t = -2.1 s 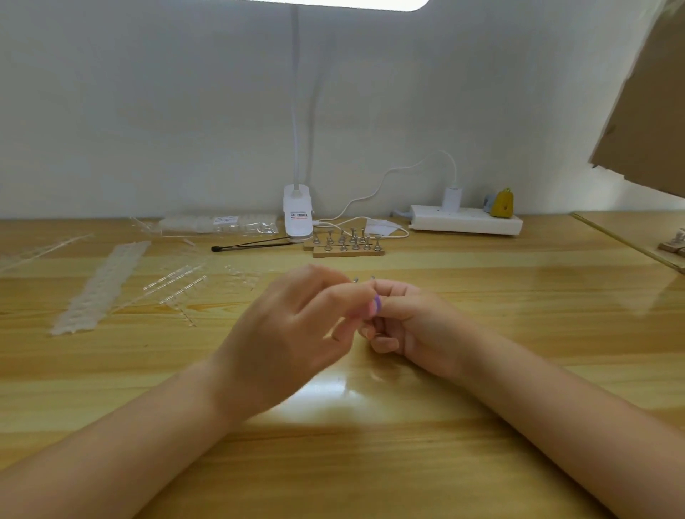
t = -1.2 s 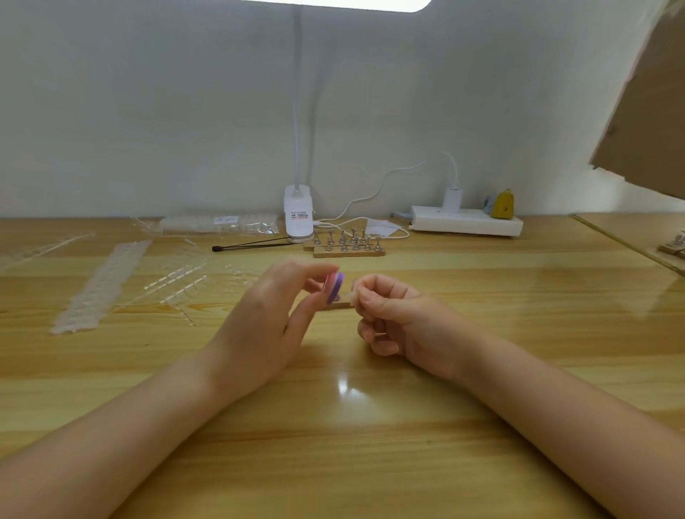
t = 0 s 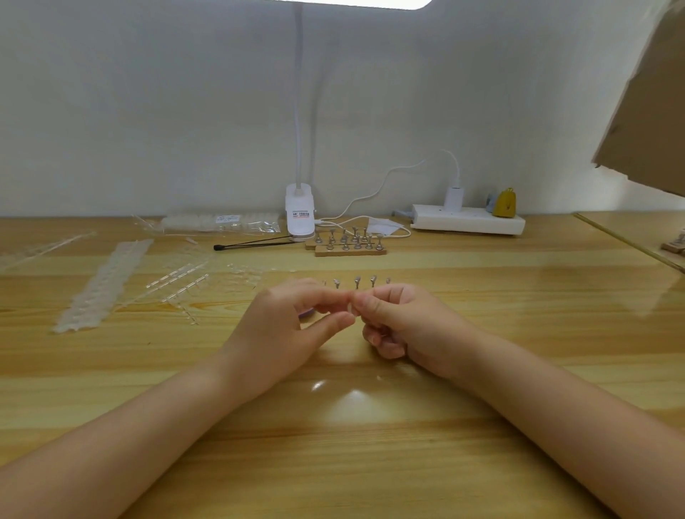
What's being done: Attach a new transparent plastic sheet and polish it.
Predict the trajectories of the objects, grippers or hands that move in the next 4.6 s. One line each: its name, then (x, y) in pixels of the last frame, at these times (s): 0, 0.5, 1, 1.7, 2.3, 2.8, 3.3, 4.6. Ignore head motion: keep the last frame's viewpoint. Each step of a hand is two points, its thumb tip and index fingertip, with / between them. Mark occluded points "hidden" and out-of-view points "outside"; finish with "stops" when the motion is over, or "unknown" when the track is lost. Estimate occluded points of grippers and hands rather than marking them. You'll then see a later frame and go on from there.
pink and purple nail buffer: (306, 311) (282, 309) stops
wooden nail stand with five metal pegs: (354, 299) (354, 299) (350, 302) (359, 303) (368, 304) (373, 306) stops
clear artificial nail tip: (351, 304) (304, 281) (314, 287) (318, 294) (330, 300) (337, 303) (344, 293) (343, 293)
left hand: (352, 316)/(360, 297) (302, 278)/(299, 271) (309, 287)/(308, 278) (316, 291)/(317, 286) (326, 297)/(329, 289) (331, 302)/(334, 293) (342, 299)/(336, 289) (345, 299)/(343, 288)
right hand: (350, 297)/(335, 313) (394, 288)/(409, 266) (387, 293)/(387, 285) (400, 294)/(398, 268) (358, 295)/(354, 294) (352, 300)/(349, 300) stops

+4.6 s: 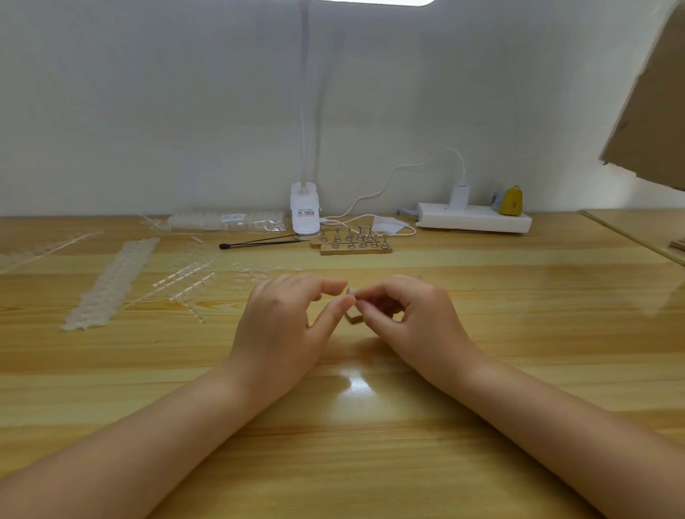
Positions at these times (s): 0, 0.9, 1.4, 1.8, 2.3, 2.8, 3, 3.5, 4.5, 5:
pink and purple nail buffer: (289, 304) (289, 304) (289, 304) (289, 304) (289, 304) (289, 304) (289, 304) (289, 304) (331, 284) (373, 298)
wooden nail stand with five metal pegs: (383, 307) (381, 304) (383, 304) (370, 306) (363, 306) stops
clear plastic strip of nail tips: (250, 275) (250, 275) (250, 275) (256, 277) (312, 254) (338, 273) (345, 274) (281, 257) (250, 272) (250, 272)
clear artificial nail tip: hidden hidden hidden hidden hidden hidden (348, 299) (354, 295) (360, 287) hidden
left hand: (352, 297)/(350, 287) (315, 274)/(320, 265) (270, 284)/(243, 289) (247, 277)/(242, 282) (311, 277)/(294, 238) (344, 287)/(342, 291) (339, 295)/(331, 306) (284, 266)/(277, 276) (334, 286)/(337, 267) (351, 302)/(367, 281)
right hand: (359, 304)/(351, 298) (358, 301)/(353, 304) (364, 310)/(357, 310) (356, 316)/(345, 312) (353, 289)/(350, 290) (350, 292)/(356, 302) (344, 300)/(350, 311) (354, 296)/(353, 300) (364, 290)/(361, 292) (364, 299)/(356, 305)

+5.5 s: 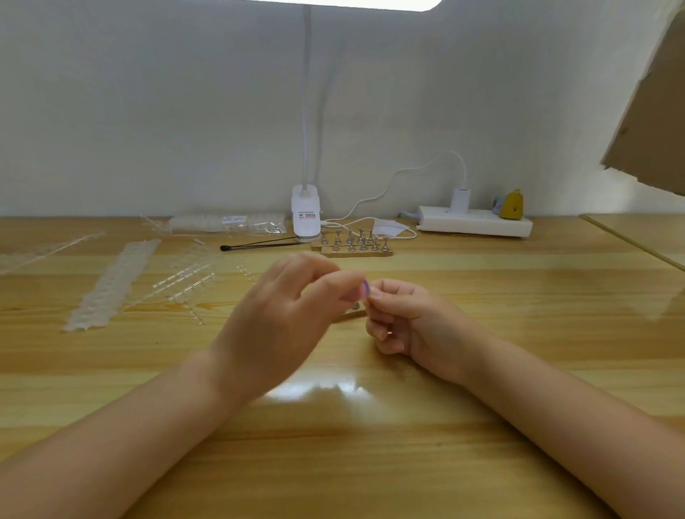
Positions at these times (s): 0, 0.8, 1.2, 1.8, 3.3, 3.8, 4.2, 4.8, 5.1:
pink and purple nail buffer: (360, 290) (349, 299) (342, 286) (345, 289) (352, 293) (387, 318) (366, 297) (372, 309) (375, 310)
left hand: (349, 293)/(358, 271) (344, 304)/(356, 283) (338, 292)/(344, 269) (341, 291)/(352, 270) (338, 288)/(353, 280) (362, 300)/(390, 301) (349, 293)/(378, 291) (350, 297)/(381, 295) (356, 299)/(389, 296)
right hand: (362, 300)/(366, 306) (371, 291)/(368, 295) (372, 289)/(369, 293) (370, 293)/(366, 299) (365, 303)/(375, 320) (359, 304)/(367, 319) (358, 300)/(369, 316) (359, 301)/(363, 316) (359, 301)/(363, 315)

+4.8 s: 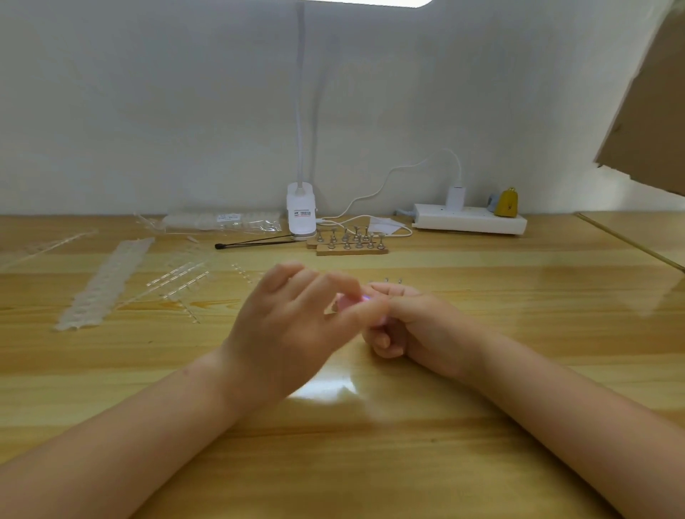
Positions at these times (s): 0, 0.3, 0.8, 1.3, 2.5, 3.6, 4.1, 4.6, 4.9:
pink and purple nail buffer: (366, 306) (369, 307) (333, 285) (336, 289) (342, 294) (370, 306) (353, 283) (346, 292) (339, 293)
clear artificial nail tip: hidden hidden (368, 299) (347, 301) (362, 293) hidden (362, 291) stops
left hand: (344, 294)/(375, 292) (350, 296)/(383, 293) (321, 285)/(326, 274) (329, 288)/(333, 274) (332, 292)/(345, 278) (357, 299)/(362, 290) (343, 280)/(348, 270) (338, 292)/(349, 276) (335, 291)/(341, 276)
right hand: (353, 299)/(357, 313) (354, 299)/(357, 313) (358, 289)/(370, 298) (352, 309)/(342, 302) (363, 293)/(359, 298) (361, 297)/(356, 304) (362, 293)/(359, 301) (363, 288)/(362, 298) (364, 286)/(362, 294)

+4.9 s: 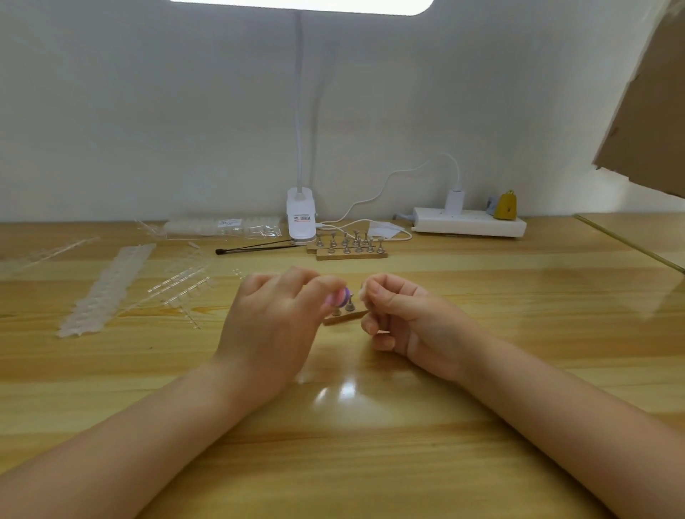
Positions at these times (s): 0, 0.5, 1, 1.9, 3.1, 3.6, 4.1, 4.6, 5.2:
pink and purple nail buffer: (338, 297) (346, 301) hidden hidden hidden hidden (288, 314) stops
clear artificial nail tip: (363, 293) (364, 293) (361, 298) (343, 302) (340, 293) (341, 296) (343, 297) (338, 298) (351, 294)
left hand: (335, 295)/(341, 281) (341, 298)/(346, 285) (346, 294)/(345, 274) (347, 308)/(337, 302) (341, 300)/(338, 287) (345, 302)/(340, 290) (342, 292)/(339, 282) (341, 302)/(334, 318) (257, 269)/(256, 270)
right hand: (363, 291)/(362, 298) (364, 289)/(362, 298) (361, 289)/(358, 308) (347, 299)/(348, 307) (345, 304)/(336, 300) (346, 305)/(336, 302) (348, 302)/(343, 299) (350, 309)/(344, 305) (351, 298)/(348, 301)

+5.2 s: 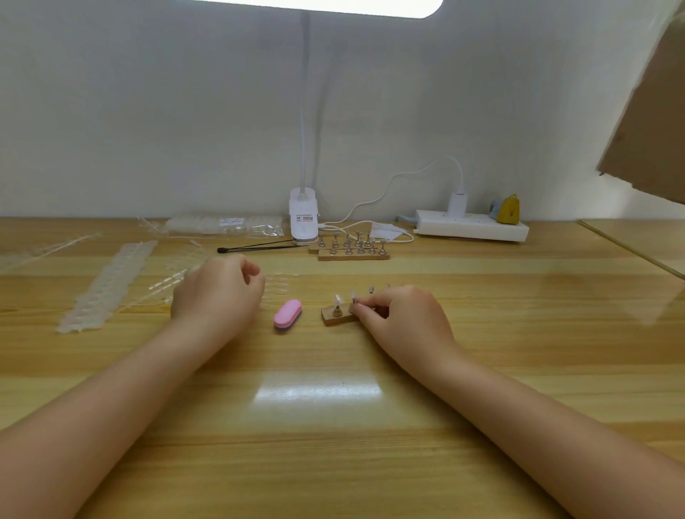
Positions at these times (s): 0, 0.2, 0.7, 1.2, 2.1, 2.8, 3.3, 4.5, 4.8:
pink and purple nail buffer: (288, 314) (288, 314) (288, 314) (288, 314) (288, 314) (296, 291) (362, 302) (345, 285) (348, 296)
clear plastic strip of nail tips: (271, 285) (267, 283) (303, 260) (337, 298) (261, 287) (255, 283) (249, 279) stops
clear artificial nail tip: hidden hidden hidden (347, 301) (363, 291) (358, 291) hidden (359, 294) (364, 294)
left hand: (258, 268)/(258, 270) (271, 281)/(251, 285) (300, 274)/(288, 248) (341, 295)/(340, 303) (268, 278)/(238, 256) (306, 280)/(298, 277) (355, 306)/(359, 285) (341, 293)/(343, 273) (344, 299)/(346, 284)
right hand: (353, 300)/(350, 302) (357, 301)/(353, 307) (350, 299)/(349, 309) (344, 301)/(346, 311) (359, 294)/(365, 299) (362, 297)/(353, 300) (359, 301)/(356, 306) stops

